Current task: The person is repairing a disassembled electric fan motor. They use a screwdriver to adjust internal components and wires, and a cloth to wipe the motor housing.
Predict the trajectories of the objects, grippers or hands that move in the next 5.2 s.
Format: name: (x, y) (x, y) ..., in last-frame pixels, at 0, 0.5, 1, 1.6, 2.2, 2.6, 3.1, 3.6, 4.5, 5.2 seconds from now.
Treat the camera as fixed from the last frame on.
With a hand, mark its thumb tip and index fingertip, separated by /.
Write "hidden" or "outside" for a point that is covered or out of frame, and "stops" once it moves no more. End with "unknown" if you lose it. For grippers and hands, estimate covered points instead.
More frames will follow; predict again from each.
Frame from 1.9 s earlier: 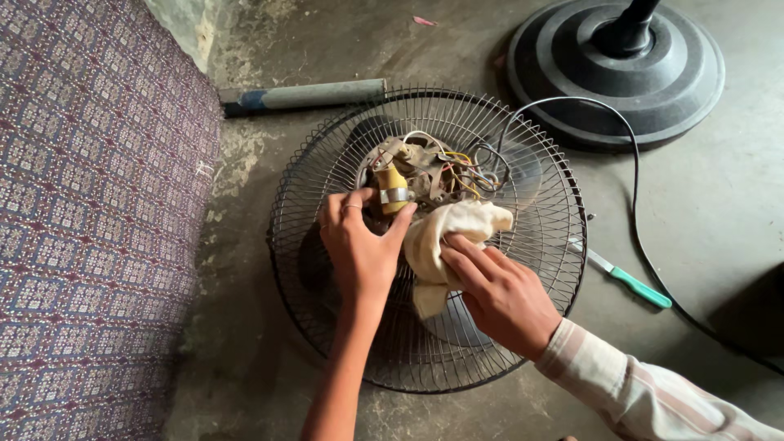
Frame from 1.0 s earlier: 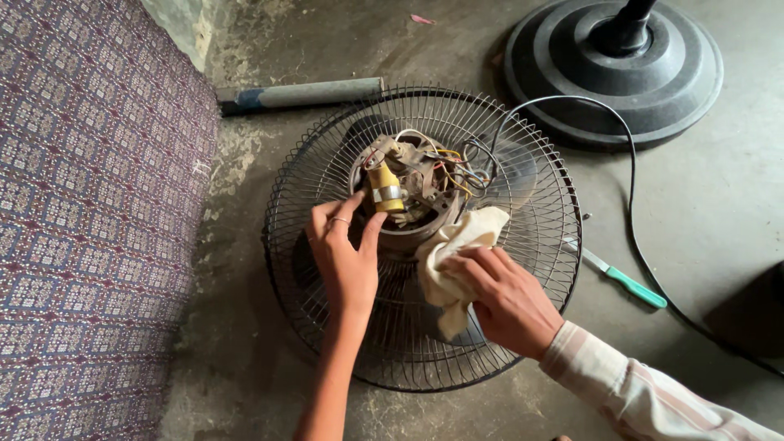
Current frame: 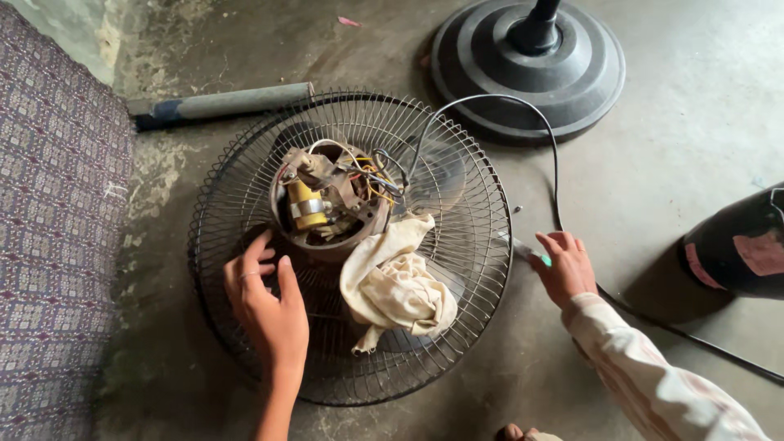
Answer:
green-handled knife: (537, 257) (556, 229) (458, 283) (440, 301) (377, 243) (376, 257) (393, 267) (411, 276) (447, 266) (503, 229)
left hand: (286, 263)/(267, 235) (290, 261)/(273, 235) (321, 246)/(292, 217) (359, 257)/(345, 218) (297, 273)/(277, 248) (299, 277)/(279, 250) (297, 280)/(280, 252) (300, 279)/(282, 251) (323, 262)/(300, 240) (345, 234)/(315, 193)
right hand: (533, 258)/(539, 238) (551, 209)/(565, 196) (442, 281)/(426, 265) (426, 309)/(407, 260) (404, 278)/(381, 239) (411, 301)/(389, 278) (417, 282)/(405, 287) (421, 296)/(406, 282) (452, 277)/(437, 250) (517, 222)/(512, 209)

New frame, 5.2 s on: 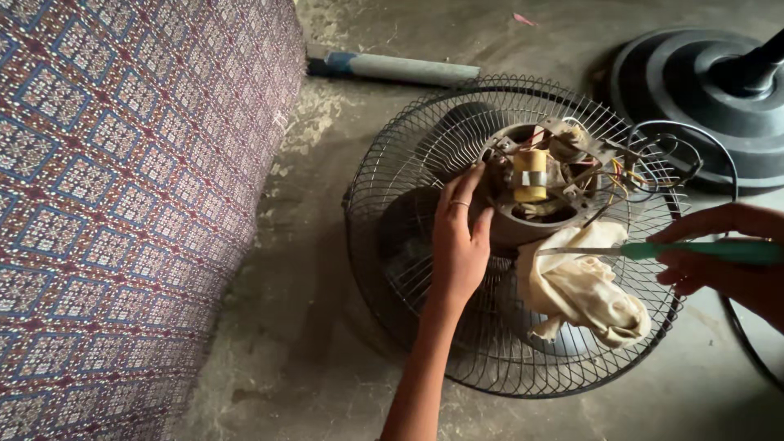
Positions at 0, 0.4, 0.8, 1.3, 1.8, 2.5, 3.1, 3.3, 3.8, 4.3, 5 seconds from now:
green-handled knife: (649, 250) (643, 207) (655, 218) (692, 251) (658, 270) (723, 269) (708, 296) (689, 313) (699, 228) (773, 191) (734, 144)
fan head with wire cage and exposed motor: (517, 230) (517, 230) (517, 230) (517, 230) (517, 230) (517, 230) (517, 230) (520, 225) (519, 228) (538, 224) (520, 233)
left hand: (493, 208)/(480, 160) (487, 204)/(475, 166) (491, 210)/(472, 170) (453, 184)/(443, 160) (456, 180)/(448, 161) (453, 182)/(447, 162) (402, 191)/(388, 181) (399, 208)/(376, 202) (429, 255)/(400, 245) (448, 216)/(440, 211) (480, 193)/(464, 141)
right hand: (672, 247)/(664, 233) (652, 233)/(639, 209) (658, 245)/(639, 220) (697, 267)/(688, 244) (661, 277)/(659, 261) (675, 250)/(675, 257) (664, 240)/(651, 261) (654, 240)/(647, 260) (672, 189)/(670, 189) (744, 161)/(731, 143) outside/(731, 97)

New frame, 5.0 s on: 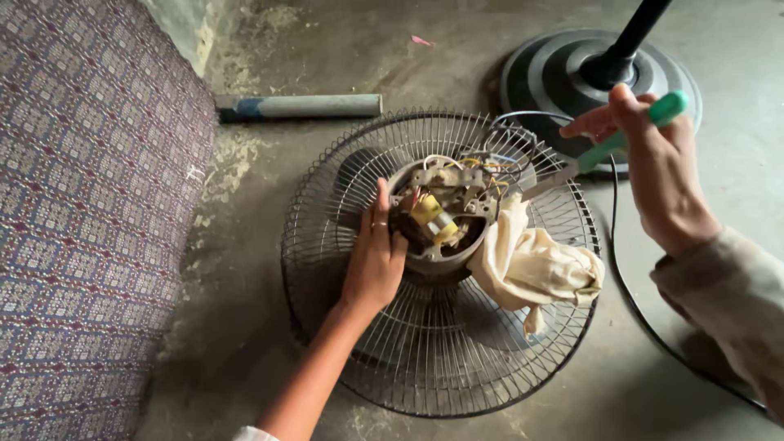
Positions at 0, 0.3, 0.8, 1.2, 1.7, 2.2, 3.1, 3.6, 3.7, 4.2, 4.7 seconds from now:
green-handled knife: (595, 157) (584, 216) (573, 191) (559, 210) (570, 178) (555, 191) (556, 189) (484, 255) (478, 260) (455, 259) (533, 264)
left hand: (400, 224)/(375, 178) (390, 237)/(371, 189) (390, 238)/(372, 188) (393, 235)/(374, 189) stops
right hand: (628, 90)/(586, 114) (585, 153)/(566, 198) (593, 160)/(562, 179) (597, 167)/(557, 185) (625, 167)/(574, 178) (603, 182)/(565, 183) (605, 183)/(566, 175) (481, 288)/(471, 234) (475, 296)/(462, 244) (454, 297)/(441, 237) (528, 264)/(530, 258)

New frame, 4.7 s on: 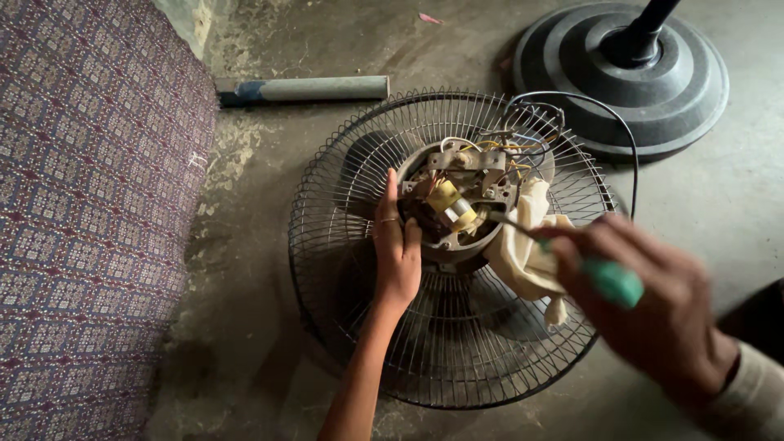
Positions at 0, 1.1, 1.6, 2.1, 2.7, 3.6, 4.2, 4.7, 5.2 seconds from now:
green-handled knife: (556, 247) (558, 180) (553, 179) (551, 168) (556, 146) (542, 138) (563, 129) (562, 137) (555, 134)
right hand: (551, 247)/(553, 241) (561, 167)/(549, 166) (555, 160)/(544, 166) (539, 164)/(537, 159) (545, 156)/(531, 150) (531, 119)/(519, 131) (547, 83)/(574, 132) (547, 90)/(550, 132) (526, 117)/(543, 161)

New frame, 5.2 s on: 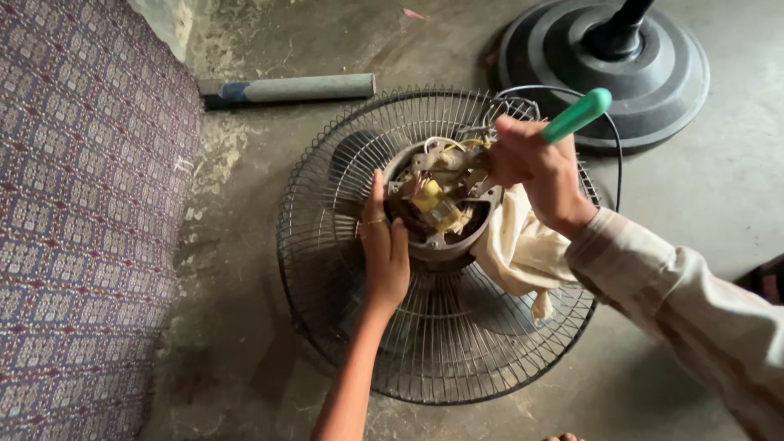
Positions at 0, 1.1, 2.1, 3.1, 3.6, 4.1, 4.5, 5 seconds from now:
green-handled knife: (539, 141) (551, 163) (530, 153) (535, 158) (515, 132) (492, 123) (522, 150) (520, 167)
right hand: (510, 124)/(528, 167) (510, 181)/(504, 171) (493, 177)/(492, 169) (503, 187)/(493, 180) (483, 176)/(484, 167) (480, 169)/(478, 160) (483, 190)/(483, 182) (489, 193)/(486, 189)

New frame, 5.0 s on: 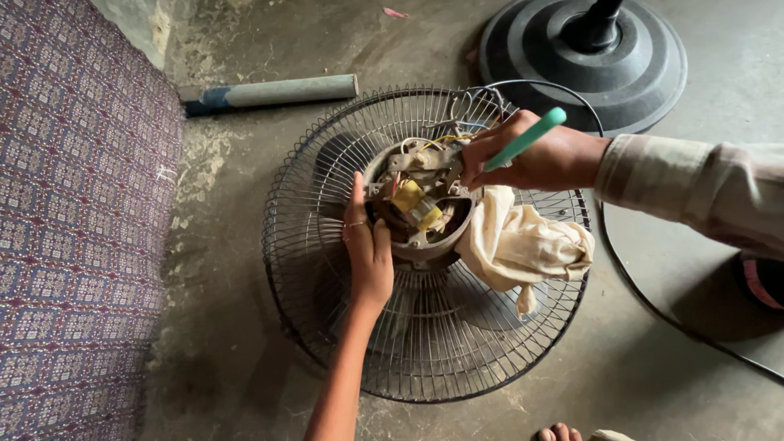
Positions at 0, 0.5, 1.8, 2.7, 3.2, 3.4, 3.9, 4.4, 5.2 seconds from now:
cream cloth: (522, 245) (522, 245) (522, 245) (537, 249) (511, 162) (508, 154) (531, 162) stops
green-handled knife: (502, 159) (516, 194) (525, 205) (613, 239) (552, 117) (533, 100) (607, 208) (564, 168) (553, 168)
left hand: (378, 221)/(356, 175) (379, 221)/(357, 177) (386, 225)/(361, 182) (310, 238)/(291, 217) (339, 309)/(303, 298) (341, 310)/(317, 306) (329, 215)/(306, 200) (333, 255)/(306, 251) (380, 219)/(368, 184)
right hand: (472, 187)/(470, 182) (490, 196)/(468, 196) (481, 244)/(475, 228) (597, 242)/(577, 244) (540, 136)/(536, 141) (525, 116)/(521, 122) (588, 202)/(565, 201) (551, 177)/(536, 196) (517, 199)/(515, 181)

